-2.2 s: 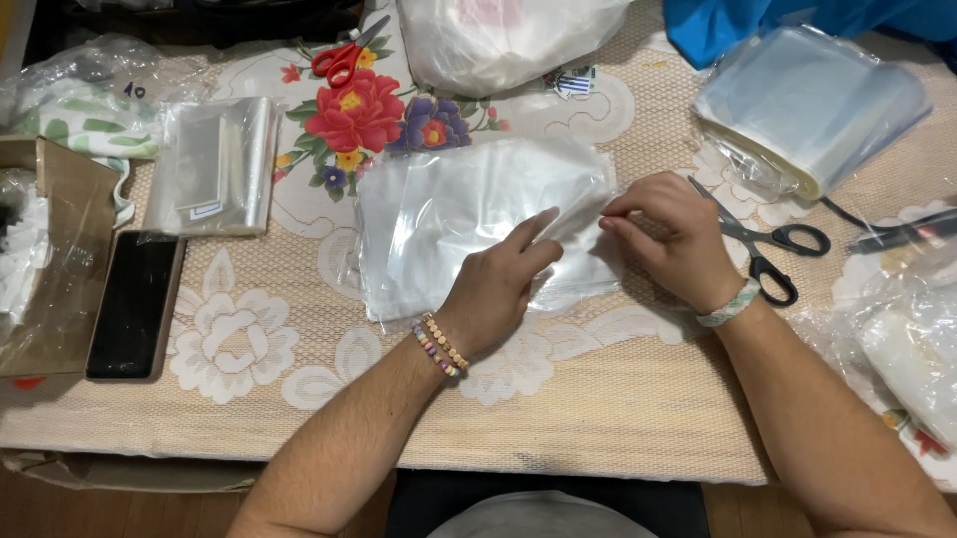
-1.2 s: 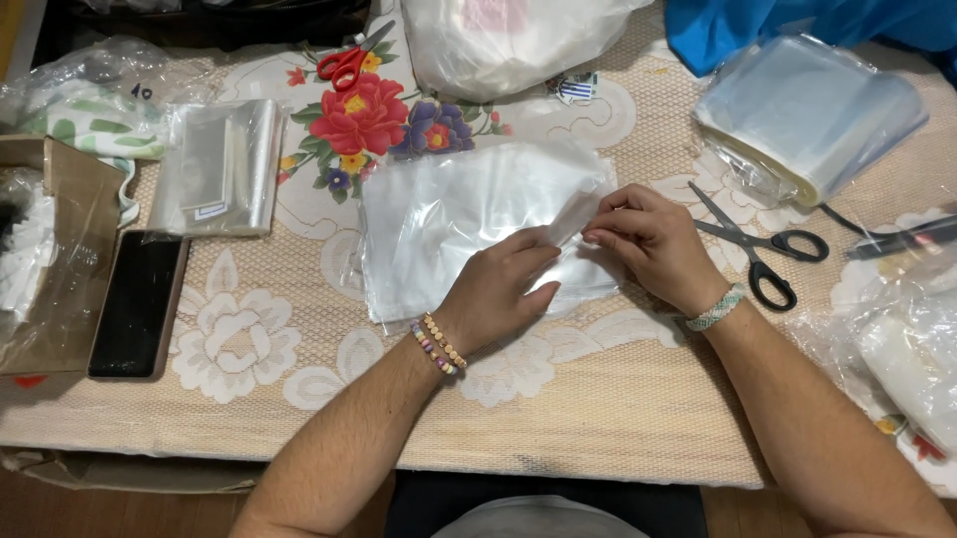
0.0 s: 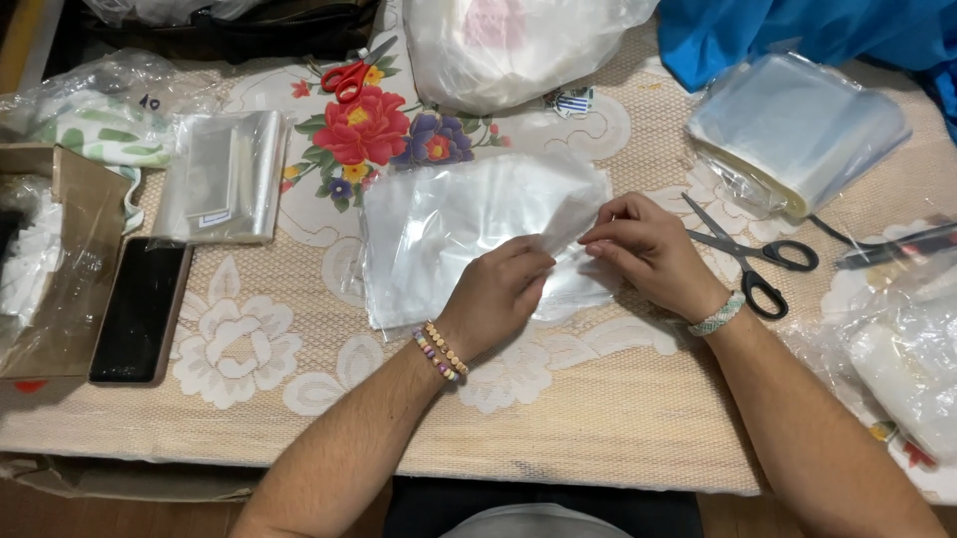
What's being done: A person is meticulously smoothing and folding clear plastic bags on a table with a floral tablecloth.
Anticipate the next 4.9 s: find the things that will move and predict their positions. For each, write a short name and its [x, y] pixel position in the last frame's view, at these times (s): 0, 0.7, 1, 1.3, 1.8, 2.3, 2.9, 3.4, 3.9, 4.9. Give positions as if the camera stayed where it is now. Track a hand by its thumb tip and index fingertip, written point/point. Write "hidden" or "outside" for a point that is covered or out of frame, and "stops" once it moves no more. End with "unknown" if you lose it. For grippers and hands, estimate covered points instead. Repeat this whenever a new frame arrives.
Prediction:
thin bundle of clear plastic bags: [483, 239] [484, 241] [483, 238] [478, 239] [485, 249] [490, 246] [499, 245] [502, 265] [538, 328] [553, 345]
left hand: [543, 275]/[554, 264] [558, 289]/[558, 259] [543, 270]/[556, 258] [533, 265]/[549, 250] [542, 297]/[589, 240] [585, 332]/[557, 224] [468, 218]/[448, 188] [445, 199]/[382, 152] [417, 339]/[434, 321] [463, 366]/[470, 346]
right hand: [588, 245]/[581, 241] [588, 260]/[586, 246] [593, 231]/[593, 216] [628, 192]/[572, 253] [599, 181]/[588, 227] [598, 151]/[619, 222] [562, 207]/[570, 220] [578, 255]/[579, 242] [638, 322]/[623, 315] [633, 365]/[619, 355]

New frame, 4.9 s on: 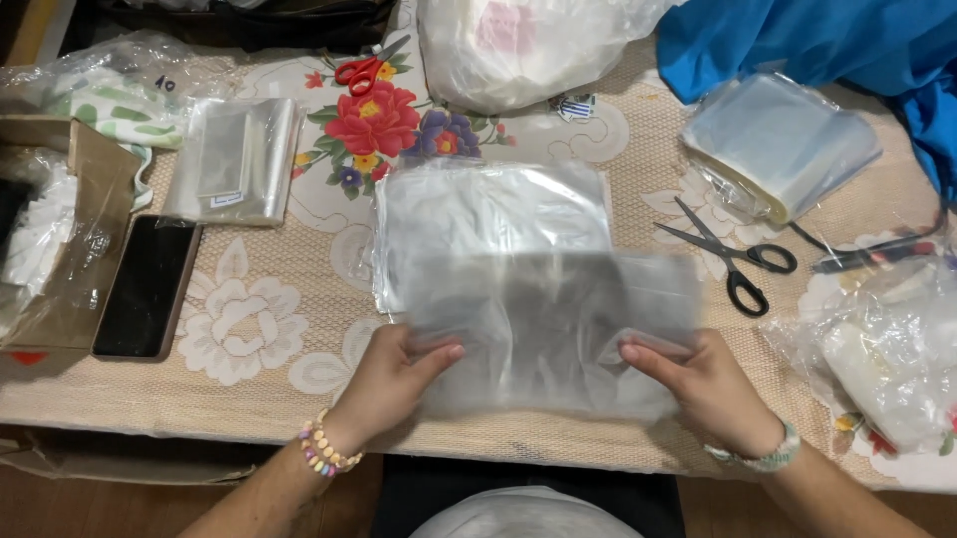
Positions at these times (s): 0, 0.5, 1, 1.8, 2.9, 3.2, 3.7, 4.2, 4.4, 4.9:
thin bundle of clear plastic bags: [550, 333] [558, 360] [560, 381] [551, 415] [591, 390] [591, 396] [590, 410] [587, 410] [588, 410] [573, 379]
thick stack of clear plastic bags: [492, 232] [492, 232] [492, 232] [492, 232] [498, 230] [498, 230] [502, 210] [495, 210] [495, 201] [497, 191]
left hand: [466, 349]/[472, 332] [471, 378]/[471, 347] [459, 386]/[458, 356] [463, 404]/[471, 371] [457, 292]/[492, 269] [479, 282]/[506, 258] [500, 289]/[506, 281] [509, 283]/[515, 277] [519, 260]/[524, 253] [521, 337]/[526, 309]
right hand: [625, 354]/[611, 346] [625, 414]/[629, 392] [652, 412]/[669, 378] [632, 389]/[641, 413] [665, 363]/[673, 394] [669, 372]/[679, 407] [672, 390]/[656, 400] [667, 386]/[671, 419] [667, 386]/[665, 415] [649, 351]/[634, 359]

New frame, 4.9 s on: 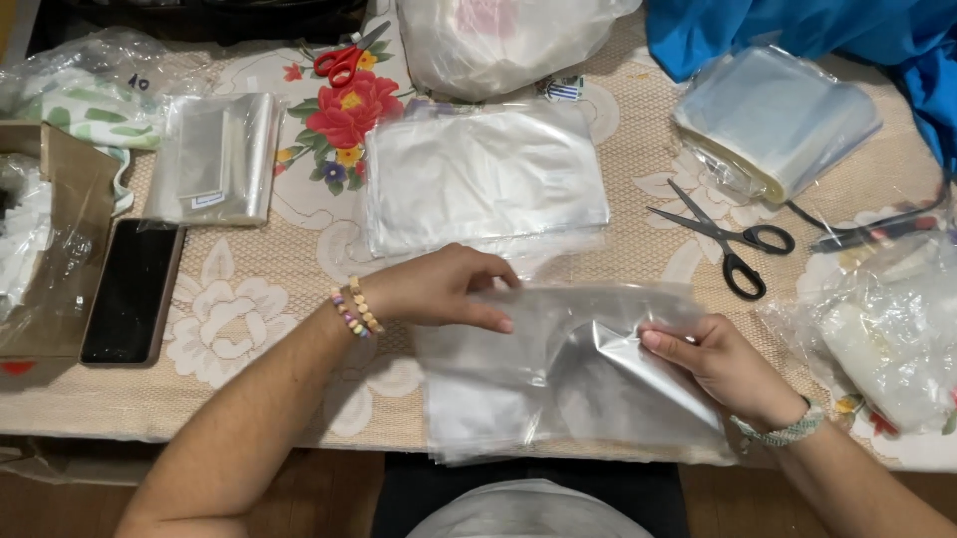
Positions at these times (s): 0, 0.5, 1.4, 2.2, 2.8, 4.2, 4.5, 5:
thin bundle of clear plastic bags: [568, 371] [534, 363] stops
left hand: [511, 331]/[517, 302] [425, 318]/[446, 278] [540, 229]/[537, 195] [505, 192]/[545, 160] [548, 236]/[528, 203] [532, 214]/[527, 206] [524, 207]/[521, 206] [513, 199]/[548, 178]
right hand: [645, 340]/[630, 348] [617, 342]/[642, 334] [565, 180]/[564, 175] [597, 211]/[599, 191] [567, 197]/[568, 190] [581, 201]/[577, 191] [588, 190]/[589, 158] [577, 187]/[580, 185]

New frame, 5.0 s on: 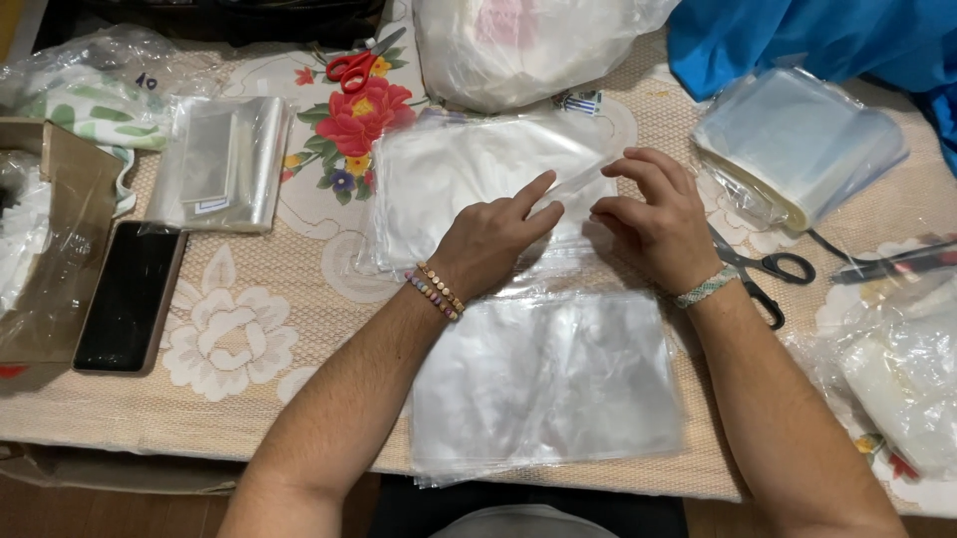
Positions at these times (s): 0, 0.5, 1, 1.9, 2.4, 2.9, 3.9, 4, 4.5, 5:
left hand: [528, 217]/[565, 198] [523, 226]/[534, 226] [551, 239]/[542, 219] [531, 225]/[530, 225] [532, 222]/[544, 211] [551, 238]/[543, 218] [532, 224]/[553, 209] [555, 238]/[547, 214] [543, 226]/[541, 222] [533, 228]/[557, 199]
right hand: [594, 208]/[597, 206] [594, 225]/[607, 201] [594, 221]/[588, 208] [604, 208]/[604, 202] [587, 243]/[580, 203] [598, 218]/[594, 213] [606, 219]/[597, 214] [598, 224]/[599, 213] [604, 201]/[608, 194] [589, 236]/[586, 205]

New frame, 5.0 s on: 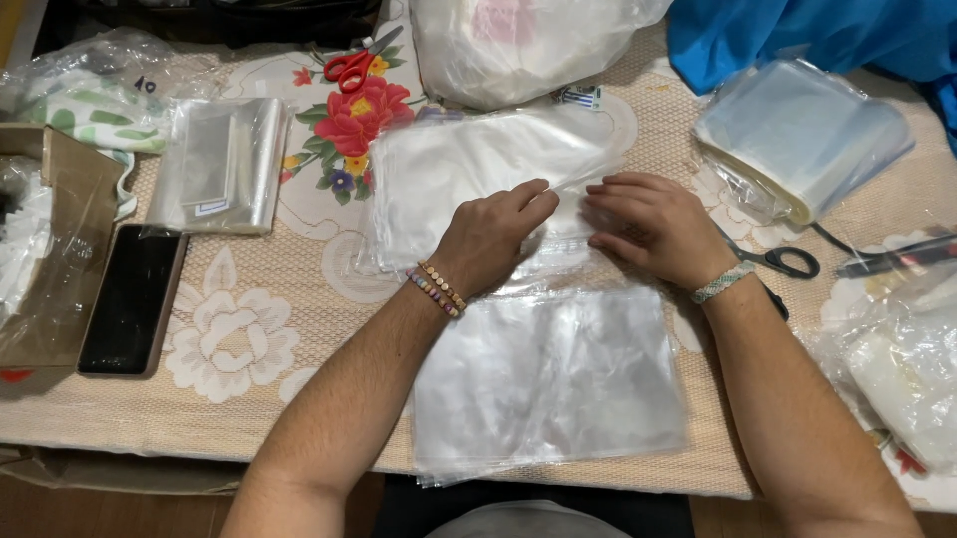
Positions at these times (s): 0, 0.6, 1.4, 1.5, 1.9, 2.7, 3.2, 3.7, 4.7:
left hand: [534, 226]/[558, 197] [533, 222]/[536, 220] [539, 226]/[539, 223] [530, 220]/[535, 219] [537, 220]/[554, 205] [536, 219]/[549, 205] [523, 218]/[546, 204] [544, 226]/[553, 203] [557, 241]/[544, 216]
right hand: [591, 234]/[587, 202] [615, 208]/[620, 216] [593, 210]/[603, 208] [592, 209]/[609, 206] [590, 209]/[594, 207] [588, 207]/[598, 206] [584, 209]/[610, 203] [587, 200]/[611, 196] [601, 229]/[600, 216]

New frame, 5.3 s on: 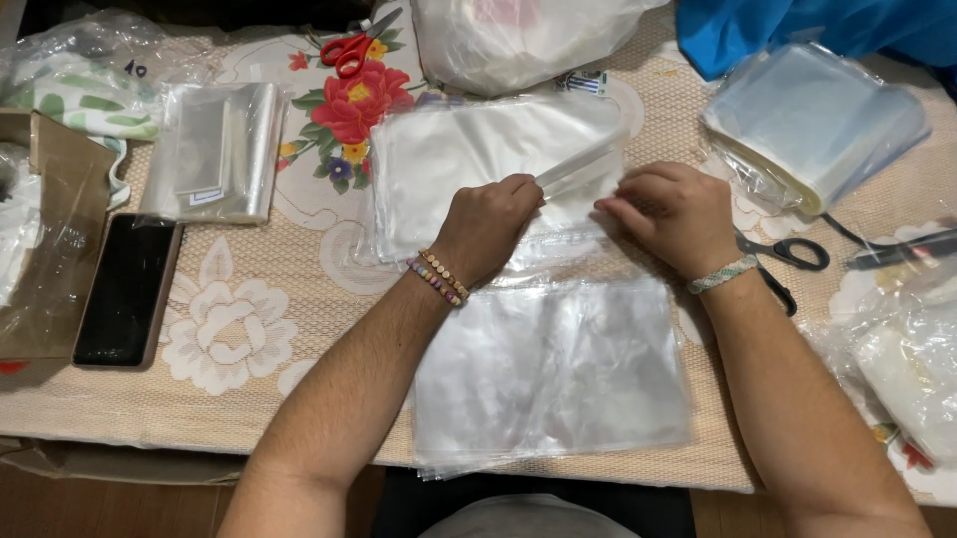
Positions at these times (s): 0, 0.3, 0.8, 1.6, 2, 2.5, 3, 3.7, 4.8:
left hand: [533, 206]/[532, 203] [535, 204]/[549, 193] [563, 243]/[544, 203] [547, 212]/[540, 205] [554, 217]/[535, 209] [539, 206]/[532, 207] [532, 195]/[581, 157] [558, 232]/[544, 212] [530, 210]/[536, 203]
right hand: [601, 203]/[619, 190] [594, 235]/[589, 199] [593, 232]/[588, 212] [588, 218]/[585, 197] [608, 202]/[602, 192] [607, 195]/[629, 202] [595, 229]/[584, 215] [590, 237]/[582, 211] [595, 209]/[602, 196]

